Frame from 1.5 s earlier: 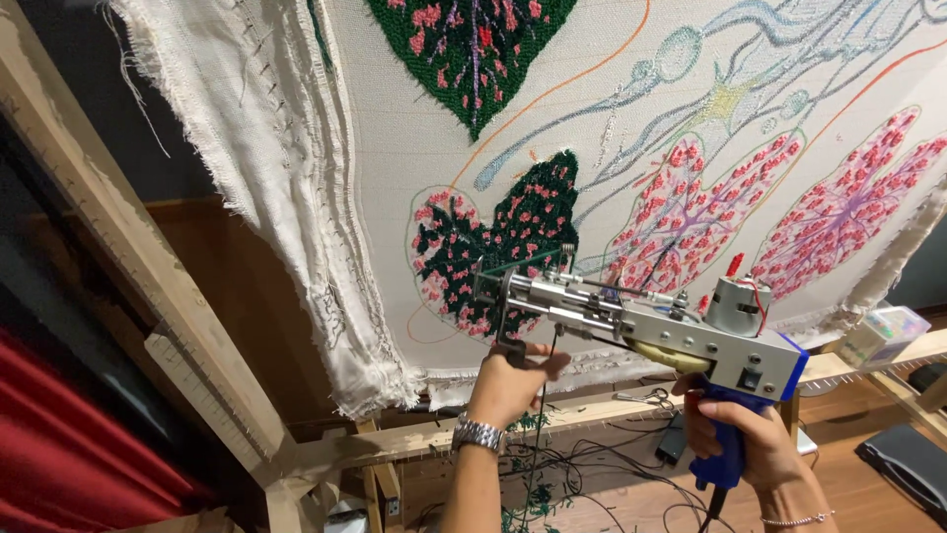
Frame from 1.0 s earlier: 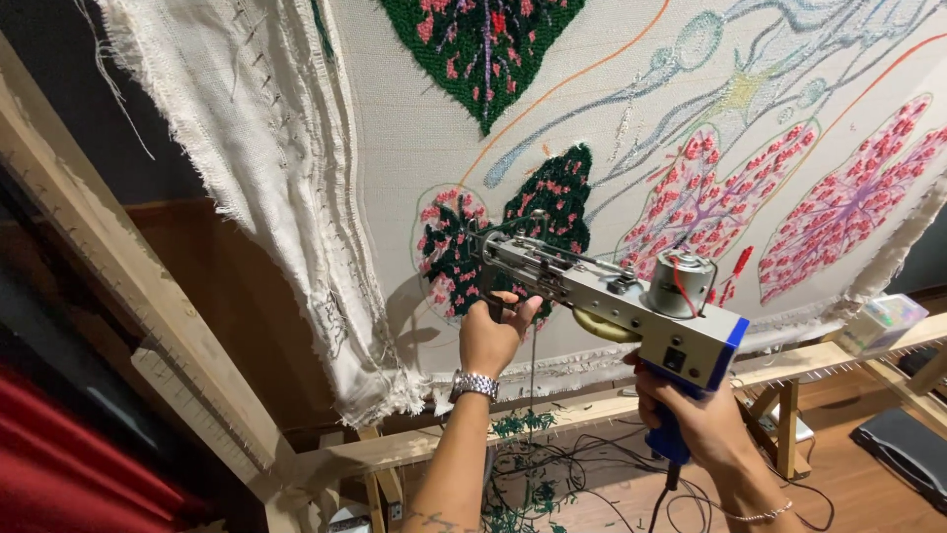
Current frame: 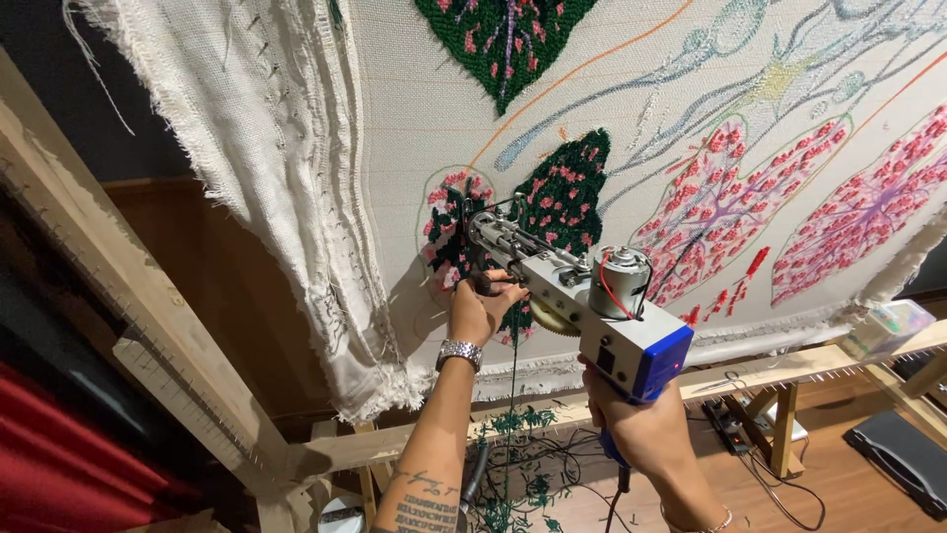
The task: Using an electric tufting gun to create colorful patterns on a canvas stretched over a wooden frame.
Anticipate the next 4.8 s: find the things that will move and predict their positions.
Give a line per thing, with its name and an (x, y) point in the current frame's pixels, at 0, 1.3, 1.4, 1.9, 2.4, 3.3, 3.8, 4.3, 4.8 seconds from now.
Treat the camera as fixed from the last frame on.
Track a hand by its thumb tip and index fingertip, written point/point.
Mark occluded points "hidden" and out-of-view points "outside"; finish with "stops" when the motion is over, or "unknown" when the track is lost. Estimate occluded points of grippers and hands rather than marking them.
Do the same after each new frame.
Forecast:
silver and blue electric tufting gun: (577, 303) (607, 316) (621, 320) (610, 316) (591, 307) (611, 309) (647, 315) (627, 311) (589, 292)
left hand: (517, 287)/(510, 279) (534, 302)/(515, 287) (540, 307)/(521, 296) (533, 303)/(516, 285) (519, 293)/(509, 279) (532, 292)/(524, 283) (547, 309)/(544, 311) (547, 314)/(538, 307) (534, 289)/(524, 283)
right hand: (589, 373)/(589, 358) (618, 391)/(616, 375) (630, 399)/(626, 380) (618, 393)/(615, 378) (600, 383)/(599, 371) (625, 390)/(625, 365) (662, 392)/(653, 368) (642, 383)/(632, 361) (604, 370)/(602, 355)

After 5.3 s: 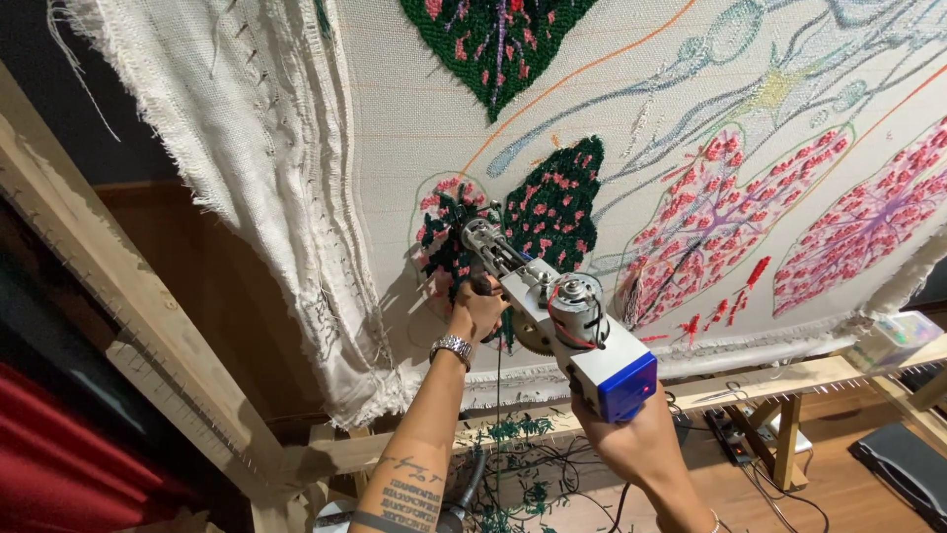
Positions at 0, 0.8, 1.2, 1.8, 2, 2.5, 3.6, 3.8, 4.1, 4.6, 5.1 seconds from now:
silver and blue electric tufting gun: (559, 311) (609, 319) (650, 324) (667, 326) (659, 329) (648, 333) (597, 304) (586, 304) (580, 305) (605, 310) (656, 326)
left hand: (507, 296)/(504, 298) (530, 297)/(528, 292) (549, 311)/(547, 313) (468, 223)/(459, 219) (445, 220)/(443, 220) (495, 277)/(497, 283) (538, 300)/(535, 299) (533, 296)/(529, 296) (529, 294)/(522, 291) (535, 297)/(536, 291) (561, 322)/(561, 332)
right hand: (574, 398)/(583, 356) (627, 401)/(635, 373) (668, 402)/(669, 389) (685, 411)/(679, 381) (677, 416)/(668, 387) (668, 418)/(657, 387) (613, 379)/(609, 357) (600, 385)/(597, 363) (593, 384)/(591, 368) (623, 394)/(625, 377) (681, 415)/(670, 391)

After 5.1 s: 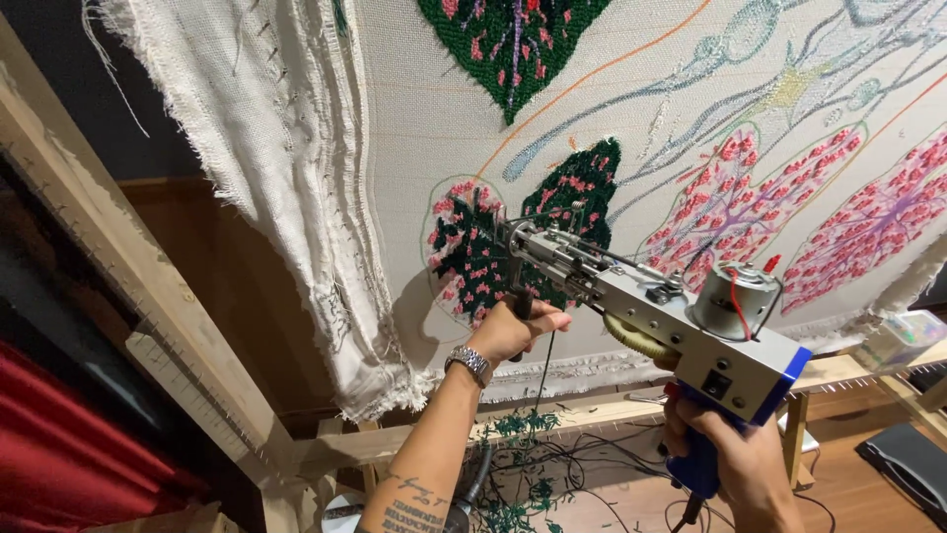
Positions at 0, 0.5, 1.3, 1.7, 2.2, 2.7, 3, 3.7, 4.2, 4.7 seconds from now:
silver and blue electric tufting gun: (660, 320) (631, 319) (594, 301) (599, 301) (640, 325) (641, 326) (637, 326) (589, 301) (582, 302) (608, 309)
left hand: (566, 317)/(565, 326) (552, 324)/(554, 321) (540, 296)/(534, 292) (537, 295)/(536, 289) (555, 310)/(558, 322) (562, 330)/(556, 330) (560, 332)/(556, 329) (537, 295)/(529, 294) (530, 295)/(526, 292) (542, 297)/(541, 289)
right hand: (684, 408)/(674, 384) (654, 402)/(640, 368) (606, 375)/(601, 362) (613, 374)/(606, 360) (665, 406)/(658, 379) (669, 410)/(656, 374) (663, 410)/(653, 383) (597, 377)/(594, 360) (596, 380)/(590, 369) (625, 388)/(624, 370)

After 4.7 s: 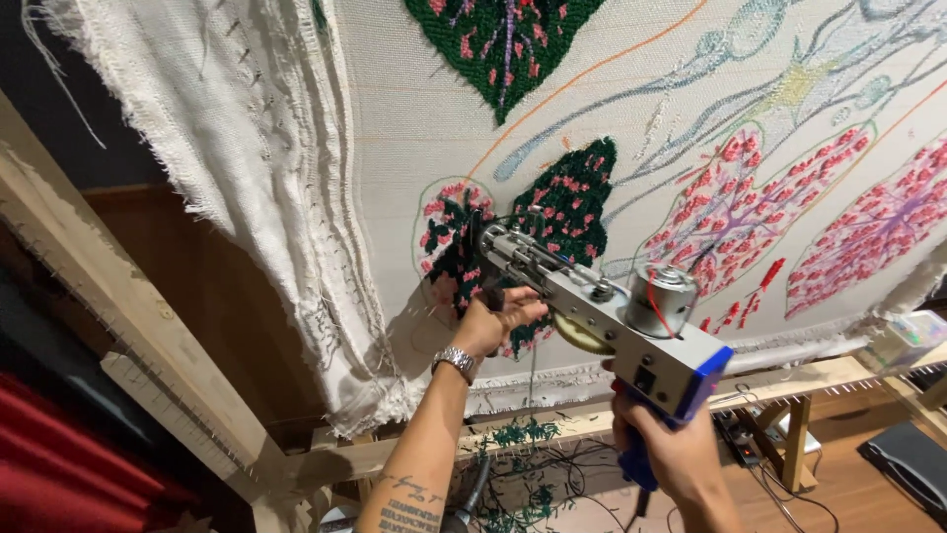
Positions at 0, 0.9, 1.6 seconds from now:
silver and blue electric tufting gun: (607, 318) (691, 354) (691, 357)
left hand: (539, 306)/(537, 296) (575, 341)/(577, 337) (573, 335)/(578, 336)
right hand: (626, 403)/(625, 383) (721, 451)/(708, 434) (717, 451)/(700, 432)

